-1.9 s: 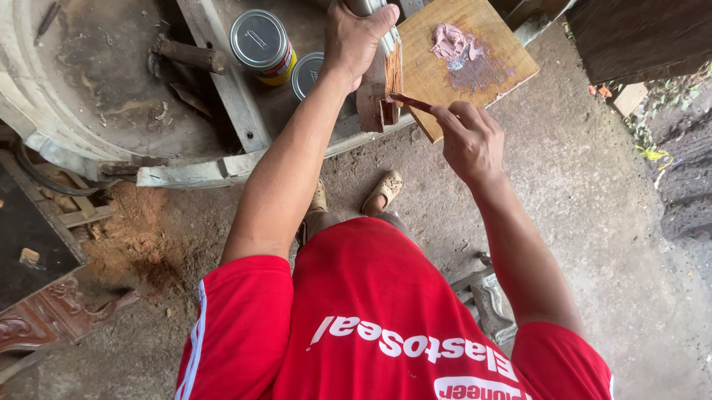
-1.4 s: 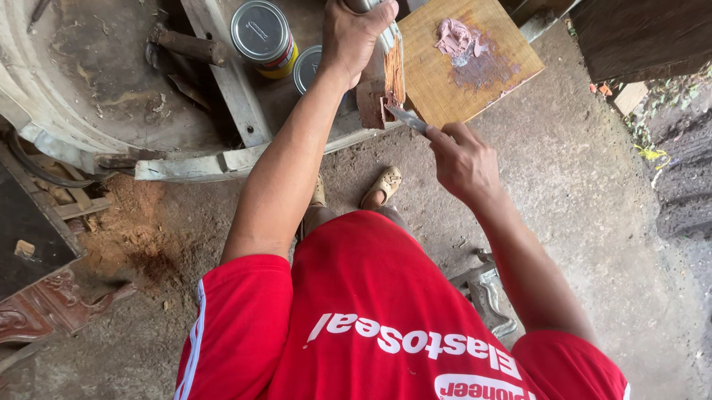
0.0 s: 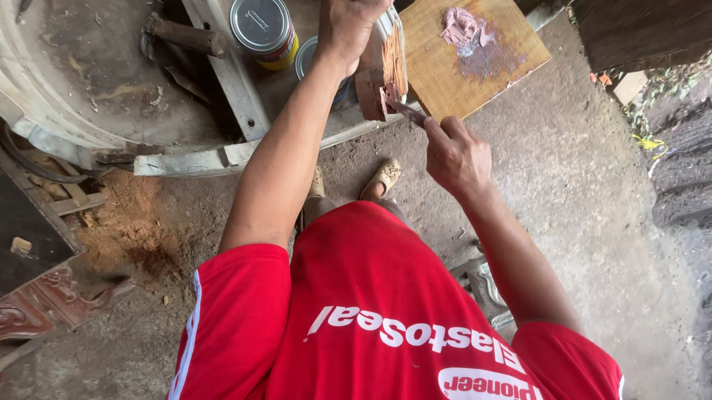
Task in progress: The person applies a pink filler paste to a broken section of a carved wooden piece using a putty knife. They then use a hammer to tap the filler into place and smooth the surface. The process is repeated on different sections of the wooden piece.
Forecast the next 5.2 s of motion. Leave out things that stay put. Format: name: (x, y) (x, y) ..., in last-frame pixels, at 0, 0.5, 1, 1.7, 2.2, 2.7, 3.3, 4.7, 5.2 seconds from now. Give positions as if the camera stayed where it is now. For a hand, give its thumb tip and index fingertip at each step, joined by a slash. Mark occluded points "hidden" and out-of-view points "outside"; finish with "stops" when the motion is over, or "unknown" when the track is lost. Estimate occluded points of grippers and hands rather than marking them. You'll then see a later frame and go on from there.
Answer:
carved wooden furniture leg: (376, 31) (375, 37) (378, 33) (282, 53) (295, 94) outside (392, 26) (377, 49) (378, 46)
putty knife: (418, 118) (426, 143) (428, 144) (469, 50) (439, 78) (499, 154) (520, 177) (505, 170) (501, 170)
left hand: (391, 1)/outside (388, 1)/(381, 0) outside (325, 62)/(302, 47) (302, 12)/(312, 5) outside (349, 1)/(396, 2) (331, 21)/(386, 17) (333, 16)/(385, 13)
right hand: (435, 135)/(428, 122) (436, 151)/(431, 137) (438, 161)/(436, 148) (479, 55)/(474, 51) (446, 82)/(438, 64) (494, 176)/(492, 166) (519, 203)/(522, 192) (507, 193)/(517, 171) (506, 194)/(516, 173)

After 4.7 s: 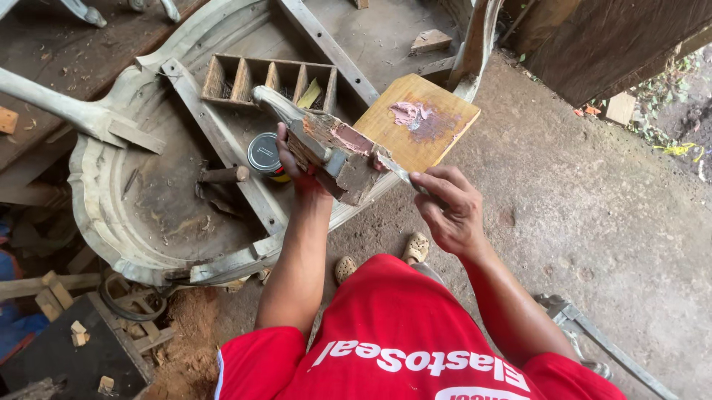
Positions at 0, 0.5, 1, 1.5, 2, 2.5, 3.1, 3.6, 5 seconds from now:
carved wooden furniture leg: (311, 131) (313, 130) (342, 131) (338, 140) (318, 138) (319, 138) (322, 141) (331, 138) (330, 145)
putty knife: (409, 179) (408, 180) (430, 174) (426, 196) (410, 185) (411, 184) (392, 206) (423, 178) (413, 183)
left hand: (279, 124)/(308, 111) (280, 121)/(309, 109) (306, 124)/(335, 114) (309, 137)/(333, 129) (290, 133)/(318, 126) (295, 133)/(322, 131) (297, 139)/(325, 124) (307, 137)/(330, 130) (304, 142)/(328, 131)
right hand: (422, 196)/(415, 176) (422, 197)/(417, 177) (444, 194)/(435, 180) (437, 216)/(426, 202) (424, 203)/(415, 184) (417, 205)/(414, 183) (407, 219)/(397, 203) (425, 195)/(427, 179) (423, 200)/(420, 179)

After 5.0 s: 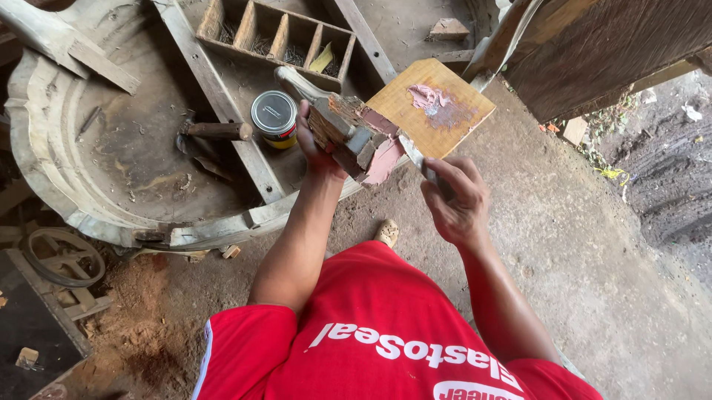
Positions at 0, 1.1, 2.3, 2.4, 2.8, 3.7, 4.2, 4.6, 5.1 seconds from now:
carved wooden furniture leg: (330, 112) (321, 117) (320, 112) (324, 120) (323, 115) (332, 113) (332, 118) (320, 116) (221, 126)
putty knife: (423, 164) (394, 180) (408, 169) (400, 183) (414, 191) (404, 193) (416, 192) (447, 156) (438, 132)
left hand: (302, 104)/(332, 97) (290, 107)/(322, 94) (292, 106)/(322, 98) (292, 106)/(322, 95) (293, 108)/(327, 95) (302, 108)/(334, 93) (300, 108)/(331, 95) (290, 109)/(320, 92) (208, 138)/(230, 120)
right hand: (430, 184)/(433, 161) (401, 190)/(404, 172) (419, 192)/(417, 171) (409, 200)/(406, 179) (413, 205)/(413, 183) (419, 212)/(413, 192) (423, 204)/(423, 186) (458, 177)/(458, 162) (451, 147)/(443, 142)

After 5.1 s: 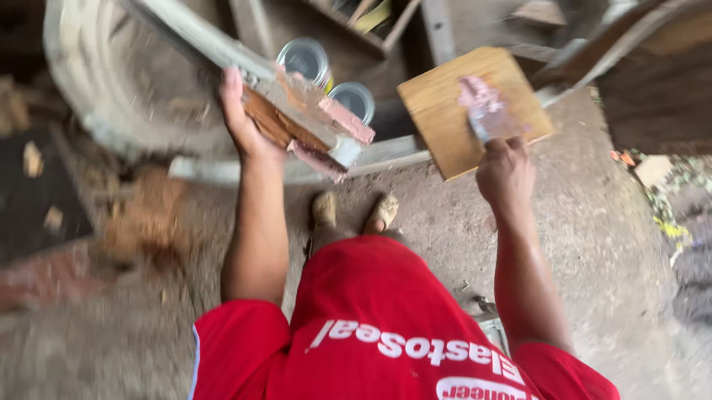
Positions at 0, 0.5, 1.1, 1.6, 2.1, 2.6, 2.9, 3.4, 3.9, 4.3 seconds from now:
carved wooden furniture leg: (239, 61) (25, 147) outside (5, 74) (51, 81) (104, 93) (114, 92) (125, 86) (148, 86) (153, 89)
putty knife: (485, 133) (456, 137) hidden hidden hidden hidden hidden hidden hidden hidden
left hand: (220, 72)/(252, 56) (37, 152)/outside outside (43, 115)/(41, 86) (77, 123)/(82, 95) (112, 133)/(113, 91) (119, 137)/(121, 96) (131, 139)/(137, 95) (154, 131)/(158, 91) (156, 137)/(166, 98)
right hand: (493, 154)/(486, 146) (467, 145)/(476, 137) (293, 173)/(301, 153) (258, 198)/(264, 179) (243, 207)/(251, 189) (248, 210)/(255, 193) (250, 211)/(256, 193) (256, 214)/(262, 195) stops

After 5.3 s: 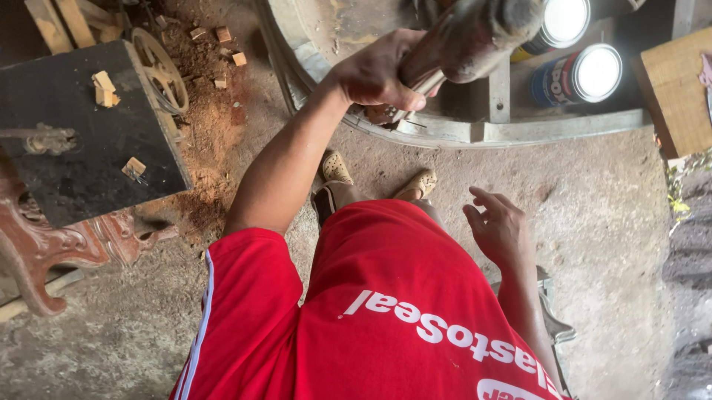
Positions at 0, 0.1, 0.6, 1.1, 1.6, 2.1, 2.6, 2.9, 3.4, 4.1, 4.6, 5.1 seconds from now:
carved wooden furniture leg: (445, 47) (443, 44) (440, 38) (452, 51) (461, 48) (466, 44) (463, 69) (457, 72) (457, 73) (511, 101) (406, 128) (393, 134)
left hand: (419, 110)/(443, 75) (419, 107)/(440, 72) (423, 100)/(443, 59) (424, 105)/(460, 54) (426, 106)/(465, 56) (425, 108)/(470, 59) (424, 114)/(467, 74) (420, 117)/(460, 77) (419, 120)/(459, 77) (466, 145)/(503, 108) (410, 142)/(428, 113) (423, 146)/(435, 118)
right hand: (465, 209)/(471, 190) (464, 209)/(470, 190) (462, 208)/(468, 191) (460, 207)/(465, 190) (459, 207)/(465, 189) (460, 207)/(464, 187) (460, 204)/(464, 184) (462, 203)/(466, 183) (465, 205)/(469, 186) (470, 209)/(471, 189) (444, 214)/(448, 197) (462, 224)/(466, 209)

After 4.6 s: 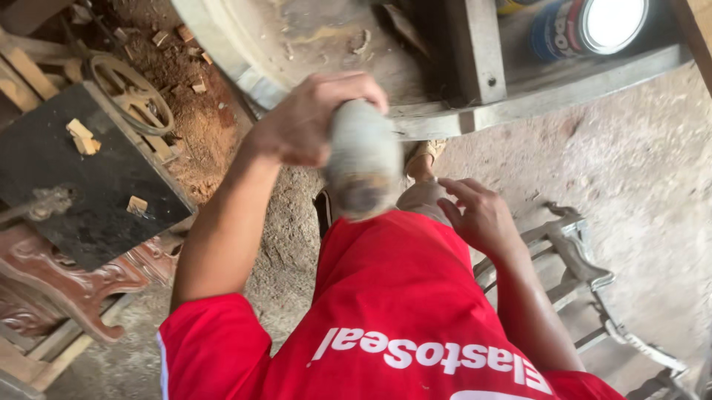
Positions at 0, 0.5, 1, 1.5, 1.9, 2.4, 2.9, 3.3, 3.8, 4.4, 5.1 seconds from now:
carved wooden furniture leg: (358, 144) (337, 167) (318, 70) (495, 82) (612, 81) (666, 68) outside outside outside outside outside
left hand: (368, 160)/(380, 120) (380, 165)/(386, 131) (340, 107)/(340, 32) (501, 55)/(512, 33) (622, 68)/(627, 46) (680, 63)/(680, 40) outside outside outside outside outside
right hand: (441, 204)/(443, 183) (466, 207)/(468, 187) (533, 196)/(538, 178) outside outside outside outside outside outside outside outside

